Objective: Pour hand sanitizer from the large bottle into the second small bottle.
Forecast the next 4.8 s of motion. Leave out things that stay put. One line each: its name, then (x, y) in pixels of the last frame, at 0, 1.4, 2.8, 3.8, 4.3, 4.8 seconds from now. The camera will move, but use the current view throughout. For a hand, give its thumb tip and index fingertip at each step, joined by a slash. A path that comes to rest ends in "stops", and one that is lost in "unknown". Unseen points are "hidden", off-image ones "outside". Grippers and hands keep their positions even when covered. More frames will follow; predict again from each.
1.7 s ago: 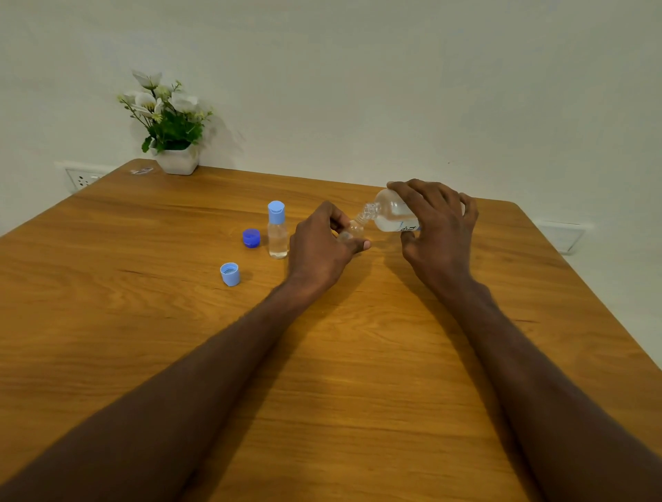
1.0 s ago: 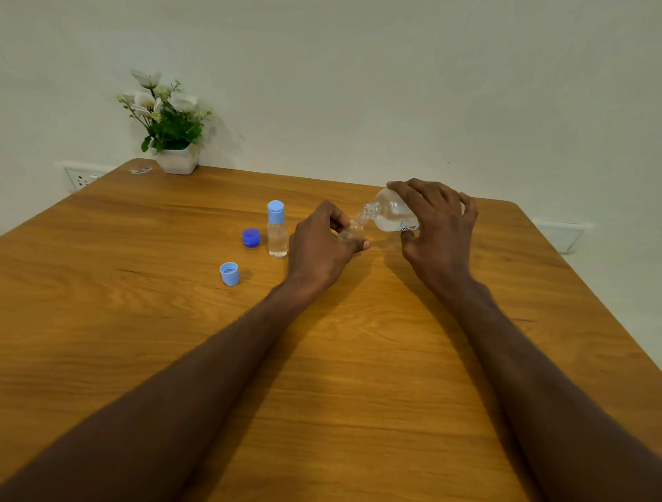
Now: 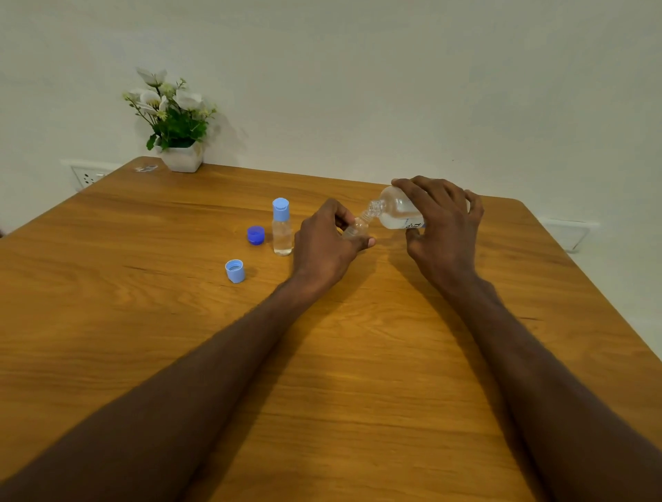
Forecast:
right hand: (411, 231)/(405, 180) (412, 230)/(404, 180) (413, 233)/(404, 180) (400, 231)/(407, 179) (392, 212)/(425, 182) (406, 202)/(455, 173)

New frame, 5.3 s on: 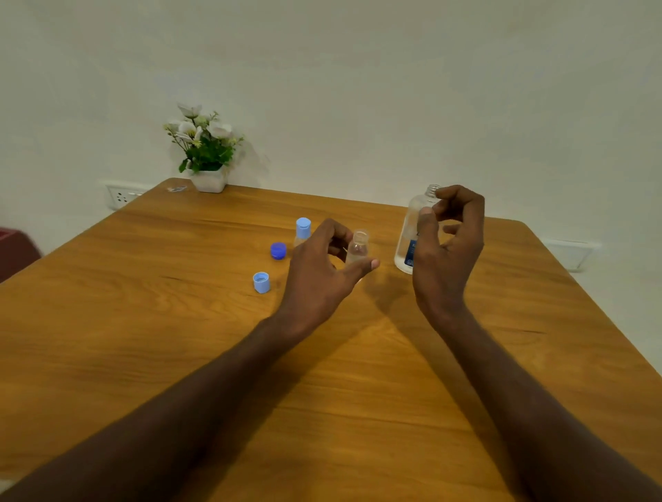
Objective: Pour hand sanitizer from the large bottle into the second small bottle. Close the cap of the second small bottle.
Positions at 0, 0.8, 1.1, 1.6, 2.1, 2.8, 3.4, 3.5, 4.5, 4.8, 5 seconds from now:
small clear bottle: (356, 254) (220, 268) (264, 266) (363, 261) (365, 262) (363, 262) (363, 262) (363, 262) (370, 259) stops
light blue cap: (262, 282) (265, 280) (331, 249) (395, 219) (388, 223) (380, 229) (370, 239) (369, 240) (379, 235) stops
left hand: (376, 258)/(352, 242) (241, 268)/(216, 255) (283, 267)/(259, 255) (382, 266)/(364, 253) (383, 266)/(364, 252) (381, 266)/(362, 253) (380, 267)/(360, 253) (380, 267)/(360, 253) (373, 266)/(369, 243) stops
right hand: (428, 212)/(436, 197) (250, 286)/(253, 270) (312, 246)/(325, 243) (398, 218)/(393, 209) (385, 222)/(383, 209) (383, 226)/(381, 218) (371, 239)/(369, 222) (369, 241)/(369, 223) (370, 241)/(376, 222) (379, 236)/(380, 211) (375, 237)/(383, 207)

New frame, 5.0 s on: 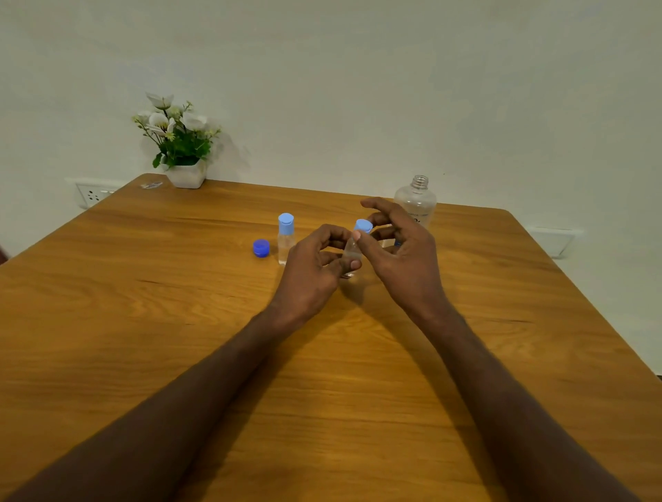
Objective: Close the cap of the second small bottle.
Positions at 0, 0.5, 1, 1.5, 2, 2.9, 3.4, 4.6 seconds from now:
small clear bottle: (354, 252) (354, 251) (354, 253) (354, 253) (355, 254) (355, 254) (353, 253) (352, 268)
light blue cap: (363, 228) (362, 228) (362, 229) (362, 230) (363, 231) (363, 231) (360, 229) (357, 241)
left hand: (356, 259)/(353, 237) (356, 259)/(353, 236) (357, 259)/(352, 237) (357, 259)/(353, 238) (356, 262)/(353, 240) (355, 260)/(353, 240) (356, 260)/(352, 239) (348, 269)/(360, 270)
right hand: (360, 231)/(367, 200) (360, 230)/(377, 192) (359, 233)/(380, 190) (359, 236)/(383, 188) (356, 237)/(382, 187) (351, 236)/(379, 191) (355, 237)/(367, 199) (355, 229)/(337, 229)

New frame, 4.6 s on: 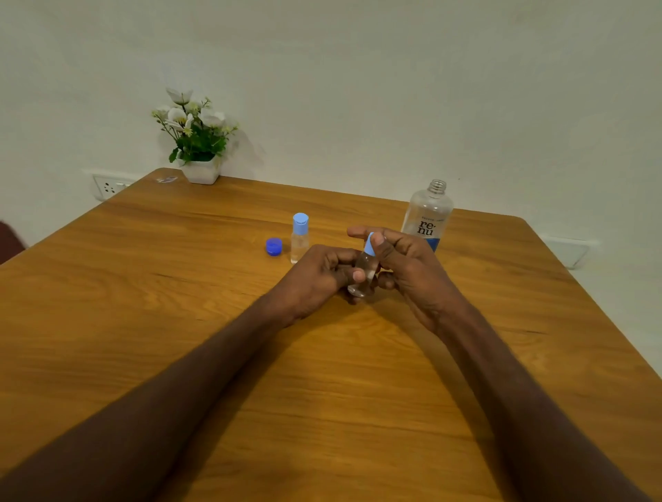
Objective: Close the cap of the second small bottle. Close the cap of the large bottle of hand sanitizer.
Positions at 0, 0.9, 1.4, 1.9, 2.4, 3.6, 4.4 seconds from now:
large clear bottle with blue label: (425, 226) (425, 226) (425, 226) (425, 226) (425, 226) (440, 228) (438, 229)
small clear bottle: (365, 271) (357, 264) (342, 261) (324, 242) stops
light blue cap: (371, 244) (364, 240) (345, 242) (327, 224) stops
dark blue cap: (273, 246) (273, 246) (273, 246) (273, 246) (269, 247) (443, 179) (444, 182)
left hand: (361, 272)/(373, 273) (355, 268)/(365, 263) (335, 274)/(329, 263) (269, 254)/(256, 233) (279, 250)/(277, 233) (445, 186)/(446, 176) (433, 181)/(444, 175)
right hand: (371, 232)/(351, 231) (360, 237)/(355, 226) (345, 255)/(345, 227) (324, 236)/(331, 212) (339, 242)/(351, 209) (411, 228)/(451, 203) (411, 228)/(450, 204)

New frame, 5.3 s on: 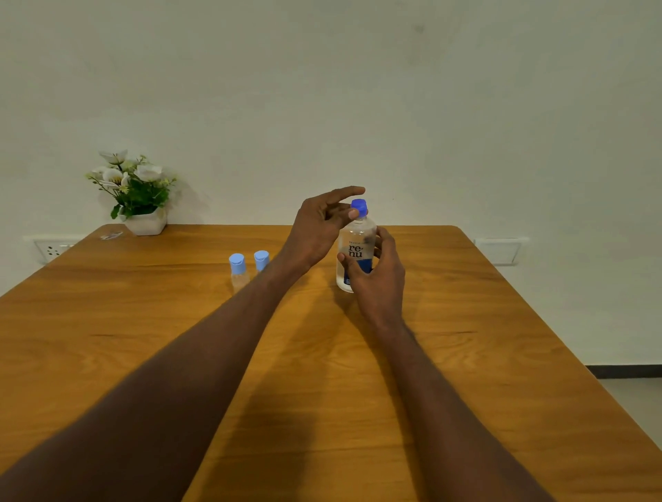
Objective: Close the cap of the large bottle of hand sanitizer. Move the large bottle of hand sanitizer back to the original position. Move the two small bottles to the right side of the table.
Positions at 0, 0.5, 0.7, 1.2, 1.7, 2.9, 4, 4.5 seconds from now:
large clear bottle with blue label: (356, 252) (355, 251) (350, 241) (269, 208) (198, 203) (192, 205) stops
small clear bottle: (263, 268) (263, 268) (263, 268) (263, 268) (263, 268) (263, 268) (282, 270) (383, 241)
light blue cap: (262, 259) (262, 259) (262, 259) (262, 259) (262, 259) (262, 259) (286, 252) (386, 226)
dark blue cap: (359, 207) (358, 207) (353, 197) (267, 168) (197, 166) (182, 169) stops
left hand: (354, 212)/(360, 192) (314, 187)/(311, 174) (228, 194)/(237, 212) (186, 254)/(178, 250) (187, 253)/(181, 242) (177, 249)/(178, 261) (268, 337)/(269, 306) (365, 276)/(354, 265)
right hand: (342, 253)/(377, 226) (342, 252)/(371, 225) (336, 244)/(364, 217) (259, 213)/(282, 187) (195, 208)/(209, 187) (213, 191)/(227, 182) (277, 272)/(291, 260) (380, 241)/(388, 232)

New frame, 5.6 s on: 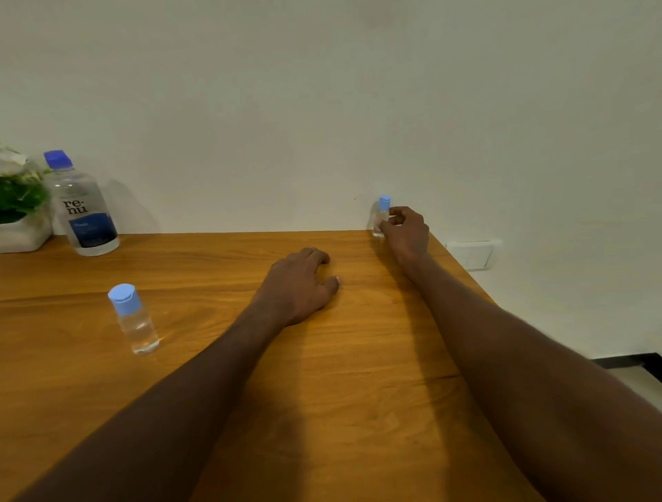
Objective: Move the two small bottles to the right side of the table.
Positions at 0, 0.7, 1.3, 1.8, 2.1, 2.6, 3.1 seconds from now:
small clear bottle: (136, 322) (136, 322) (134, 317) (178, 311) (325, 272) (407, 235) (398, 219)
left hand: (338, 276)/(328, 256) (310, 309)/(317, 311) (91, 378)/(88, 358) (95, 380)/(91, 361) (234, 302)/(221, 292) (324, 267)/(314, 255) (324, 265)/(316, 253)
right hand: (379, 222)/(390, 212) (347, 276)/(349, 275) (96, 344)/(153, 300) (154, 324)/(187, 305) (307, 280)/(326, 274) (396, 237)/(409, 237) (394, 234)/(402, 229)

